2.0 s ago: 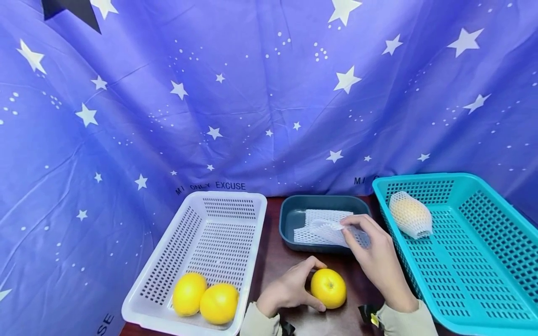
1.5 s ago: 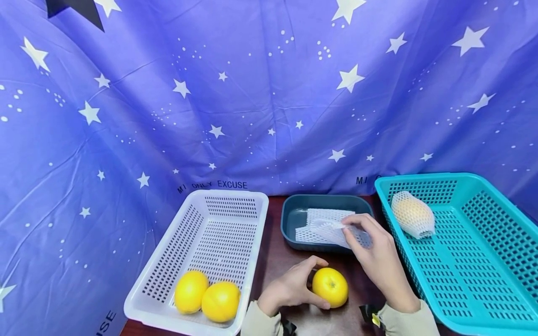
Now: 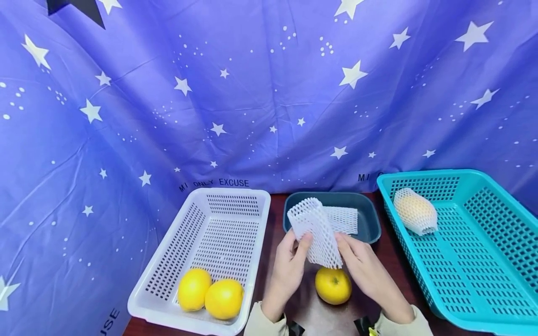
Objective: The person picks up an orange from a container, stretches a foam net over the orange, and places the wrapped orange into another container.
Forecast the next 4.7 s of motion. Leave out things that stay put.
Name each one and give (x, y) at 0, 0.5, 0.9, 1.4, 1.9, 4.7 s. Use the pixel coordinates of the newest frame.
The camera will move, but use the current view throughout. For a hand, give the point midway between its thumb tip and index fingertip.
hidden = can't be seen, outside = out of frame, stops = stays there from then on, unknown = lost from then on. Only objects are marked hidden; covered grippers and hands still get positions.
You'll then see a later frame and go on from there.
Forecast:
white foam net sleeve: (315, 233) (328, 242) (324, 237) (345, 247) (349, 263) (335, 267)
left hand: (321, 233) (329, 237) (319, 233) (325, 243) (331, 246) (328, 264)

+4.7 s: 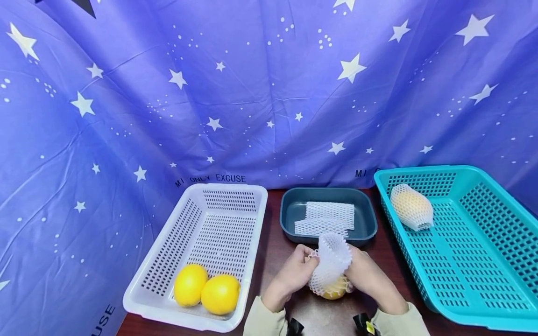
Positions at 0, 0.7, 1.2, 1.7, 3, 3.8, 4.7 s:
left hand: (325, 260) (318, 259) (319, 261) (316, 267) (334, 283) (332, 282) (332, 280)
right hand: (343, 259) (350, 263) (352, 264) (353, 264) (345, 270) (342, 273) (343, 278)

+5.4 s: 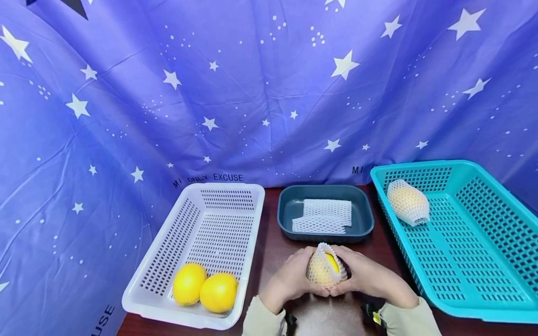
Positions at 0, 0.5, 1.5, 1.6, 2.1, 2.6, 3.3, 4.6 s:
white foam net sleeve: (325, 266) (325, 263) (327, 246) (327, 246) (326, 242) (330, 239) (346, 233) (398, 232)
orange: (325, 269) (325, 265) (327, 247) (327, 246) (326, 243) (330, 240) (347, 234) (399, 232)
left hand: (332, 274) (332, 271) (334, 248) (335, 248) (332, 245) (333, 244) (347, 238) (395, 236)
right hand: (333, 272) (331, 267) (338, 243) (337, 243) (337, 238) (339, 233) (353, 226) (408, 223)

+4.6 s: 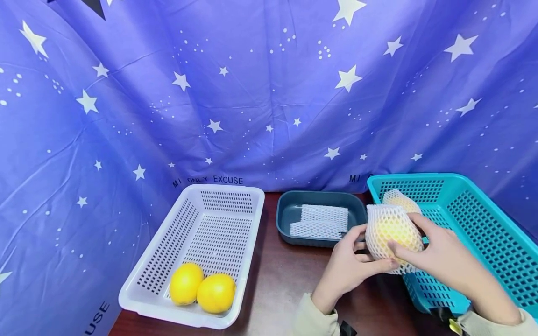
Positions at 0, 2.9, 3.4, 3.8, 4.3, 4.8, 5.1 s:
white foam net sleeve: (393, 238) (439, 220) (443, 220) stops
orange: (394, 238) (439, 220) stops
left hand: (391, 242) (414, 262) (414, 261) (409, 263) (379, 259) (352, 258) (336, 262)
right hand: (403, 230) (455, 219) (459, 209) (449, 204) (420, 217) (379, 240) (360, 251)

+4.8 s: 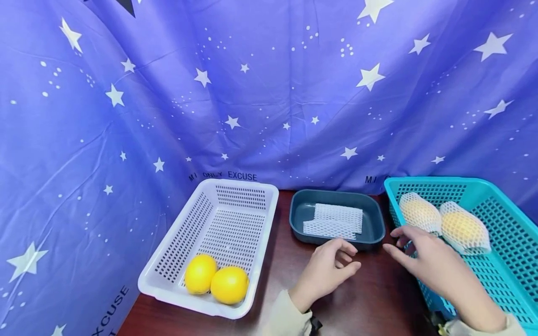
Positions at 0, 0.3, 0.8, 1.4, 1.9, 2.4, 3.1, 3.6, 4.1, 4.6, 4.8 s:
left hand: (366, 259) (350, 262) (338, 261) (327, 260) (309, 259) (278, 258) (248, 273) (244, 282) (244, 284) (245, 281) (244, 279)
right hand: (395, 243) (375, 254) (358, 260) (337, 258) (324, 259) (304, 254) (278, 250) (267, 253) stops

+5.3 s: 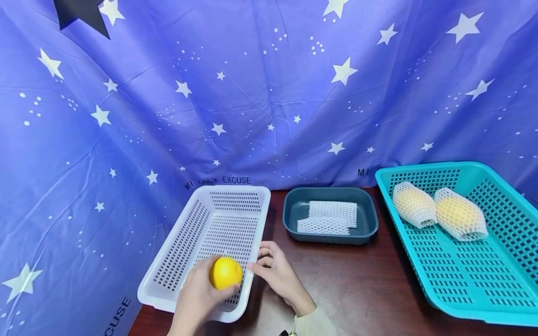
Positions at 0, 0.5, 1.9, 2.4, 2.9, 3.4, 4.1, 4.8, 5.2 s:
orange: (225, 274) (226, 264) (279, 259) (299, 262) (317, 263) stops
left hand: (236, 274) (237, 261) (286, 256) (306, 259) (323, 260) (330, 261) stops
right hand: (258, 255) (258, 255) (278, 261) (298, 265) (315, 268) (320, 269) (320, 270) (333, 255) (333, 232)

